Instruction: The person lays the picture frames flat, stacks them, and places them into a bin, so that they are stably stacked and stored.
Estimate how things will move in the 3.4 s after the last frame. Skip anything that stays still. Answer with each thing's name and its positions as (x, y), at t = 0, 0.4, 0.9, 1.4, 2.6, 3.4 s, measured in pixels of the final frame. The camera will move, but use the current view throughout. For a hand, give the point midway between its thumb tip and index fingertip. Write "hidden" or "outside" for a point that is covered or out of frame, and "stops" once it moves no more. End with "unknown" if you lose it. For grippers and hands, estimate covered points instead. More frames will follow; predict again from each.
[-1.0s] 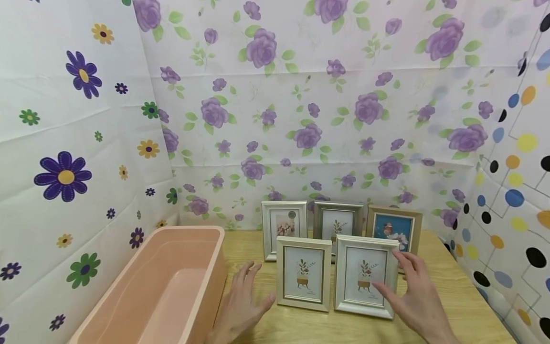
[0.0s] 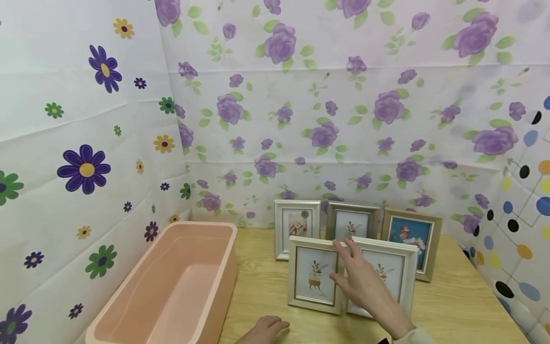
cream picture frame with plant print: (315, 274) (315, 278) (313, 282) (312, 278) (310, 302) (311, 306)
left hand: (286, 332) (283, 332) (282, 330) (267, 305) (263, 287) (273, 312)
right hand: (327, 255) (322, 255) (322, 258) (332, 261) (338, 300) (338, 307)

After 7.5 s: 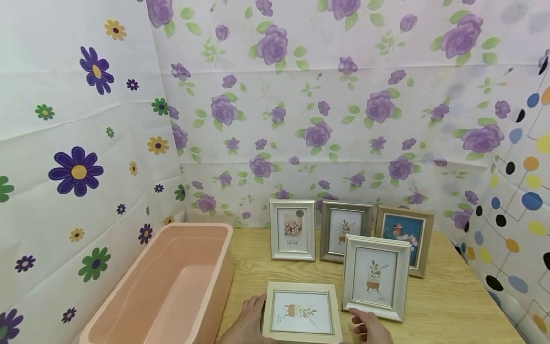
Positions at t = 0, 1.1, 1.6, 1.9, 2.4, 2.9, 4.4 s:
white picture frame with plant print: (376, 276) (376, 276) (375, 276) (376, 276) (375, 277) (377, 268) (327, 296)
left hand: (270, 312) (292, 312) (303, 324) (302, 327) (302, 327) (297, 322) (276, 288)
right hand: (341, 319) (389, 248) (386, 248) (384, 248) (389, 250) (403, 250) (359, 295)

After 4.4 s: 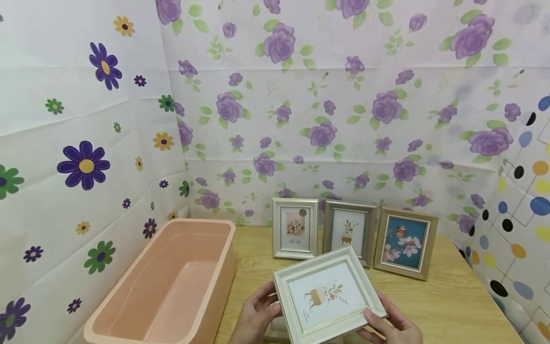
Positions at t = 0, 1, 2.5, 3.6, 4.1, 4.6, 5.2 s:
white picture frame with plant print: (328, 296) (316, 294) (302, 294) (297, 293) (294, 293) (291, 297) (291, 297)
left hand: (277, 286) (281, 300) (277, 298) (277, 298) (276, 303) (274, 305) (267, 297)
right hand: (361, 296) (347, 301) unknown

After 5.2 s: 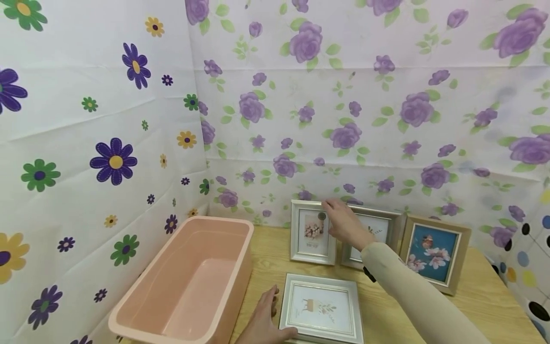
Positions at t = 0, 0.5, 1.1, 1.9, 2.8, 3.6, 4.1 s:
white picture frame with pink flower print: (313, 232) (309, 237) (310, 238) (322, 235) (336, 280) (331, 291) (325, 294)
left hand: (284, 301) (283, 299) (283, 290) (276, 272) (284, 267) (293, 293) (288, 296)
right hand: (321, 214) (317, 215) (320, 216) (350, 230) (370, 280) (359, 298) (349, 307)

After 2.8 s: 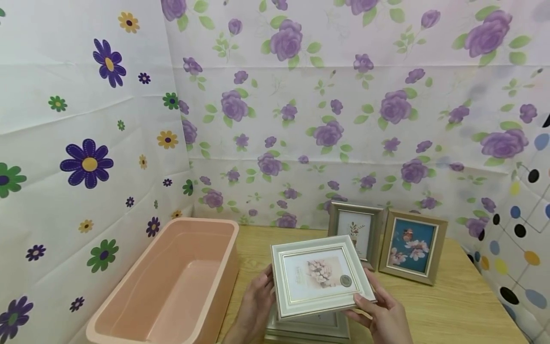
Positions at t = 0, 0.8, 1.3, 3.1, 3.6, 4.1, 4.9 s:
white picture frame with pink flower print: (321, 276) (316, 288) (309, 291) (304, 305) (305, 303) (308, 302) (311, 304)
left hand: (269, 266) (278, 291) (274, 294) (274, 301) (275, 298) (277, 301) (275, 294)
right hand: (353, 275) (343, 293) (333, 301) unknown

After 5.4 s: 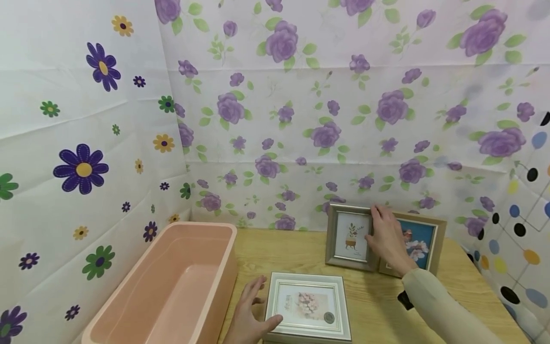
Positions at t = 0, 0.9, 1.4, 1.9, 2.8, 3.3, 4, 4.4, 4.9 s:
grey picture frame with plant print: (352, 237) (345, 239) (345, 232) (347, 226) (328, 285) (326, 291) (321, 296) (316, 297) (312, 299)
left hand: (270, 290) (271, 284) (272, 282) (274, 277) (275, 273) (274, 276) (281, 296) (279, 296) (276, 297)
right hand: (363, 219) (355, 221) (363, 217) (378, 228) (363, 295) (359, 300) (351, 305) (345, 306) (339, 309)

